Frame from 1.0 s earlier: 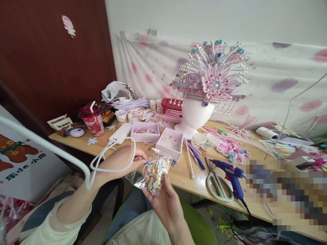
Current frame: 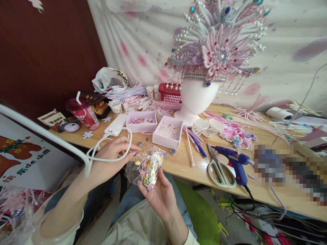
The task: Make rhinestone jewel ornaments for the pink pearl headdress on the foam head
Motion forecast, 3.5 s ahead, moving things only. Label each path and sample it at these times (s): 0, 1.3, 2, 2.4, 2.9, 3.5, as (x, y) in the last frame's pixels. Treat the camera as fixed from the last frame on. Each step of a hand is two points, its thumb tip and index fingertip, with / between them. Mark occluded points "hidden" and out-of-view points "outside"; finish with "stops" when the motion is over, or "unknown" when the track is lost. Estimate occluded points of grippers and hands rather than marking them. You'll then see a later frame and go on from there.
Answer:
clear plastic bag of rhinestones: (147, 167) (153, 162) (160, 161) (166, 176) (168, 175) (159, 180)
left hand: (134, 152)/(138, 153) (150, 151)/(153, 146) (159, 155)/(166, 153) (159, 168)/(168, 165) (160, 174)/(168, 167) (156, 174)/(157, 173)
right hand: (159, 168)/(150, 164) (161, 162)/(155, 158) (169, 159)/(166, 160) (167, 182)/(169, 168) (166, 172)/(164, 173) (171, 172)/(174, 159)

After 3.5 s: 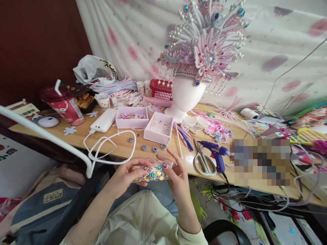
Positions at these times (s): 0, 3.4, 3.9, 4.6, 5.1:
clear plastic bag of rhinestones: (152, 172) (135, 99) (129, 99) stops
left hand: (149, 167)/(150, 167) (134, 96)/(133, 94) (133, 105)/(136, 105) (136, 120)/(138, 123) (132, 113)/(139, 117)

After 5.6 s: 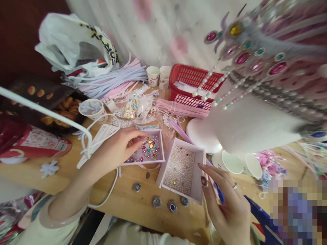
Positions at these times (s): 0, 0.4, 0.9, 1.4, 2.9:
left hand: (143, 141)/(147, 141) (182, 213)/(174, 218) (188, 236)/outside (187, 238)/outside (121, 136)/(124, 142)
right hand: (206, 183)/(199, 171) (173, 226)/(176, 210) outside (193, 242)/outside (212, 214)/(207, 209)

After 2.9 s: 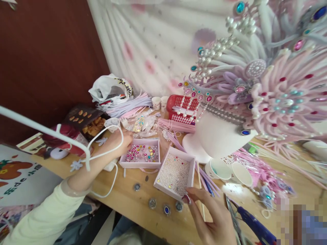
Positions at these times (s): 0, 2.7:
left hand: (129, 143)/(130, 147) (205, 219)/(207, 224)
right hand: (191, 199)/(186, 193) outside

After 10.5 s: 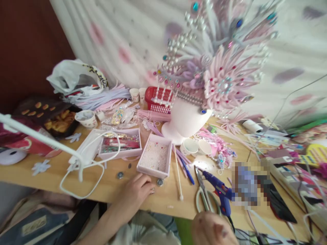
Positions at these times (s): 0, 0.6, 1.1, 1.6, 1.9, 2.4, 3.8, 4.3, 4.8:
round silver jewel ornament: hidden hidden (168, 197) (160, 189) (158, 188) (159, 185) (160, 187) (155, 193) (159, 197)

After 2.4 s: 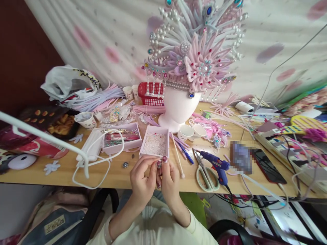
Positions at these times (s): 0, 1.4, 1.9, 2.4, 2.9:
round silver jewel ornament: (159, 164) (161, 166) (157, 171) (160, 173) hidden
left hand: (155, 161)/(161, 162) (159, 164)/(163, 163) (156, 168)/(154, 178) (157, 162)/(156, 179) (141, 154)/(136, 172)
right hand: (165, 157)/(160, 173) (164, 157)/(164, 180) (159, 167)/(162, 182) (170, 162)/(176, 180) (241, 172)/(240, 189)

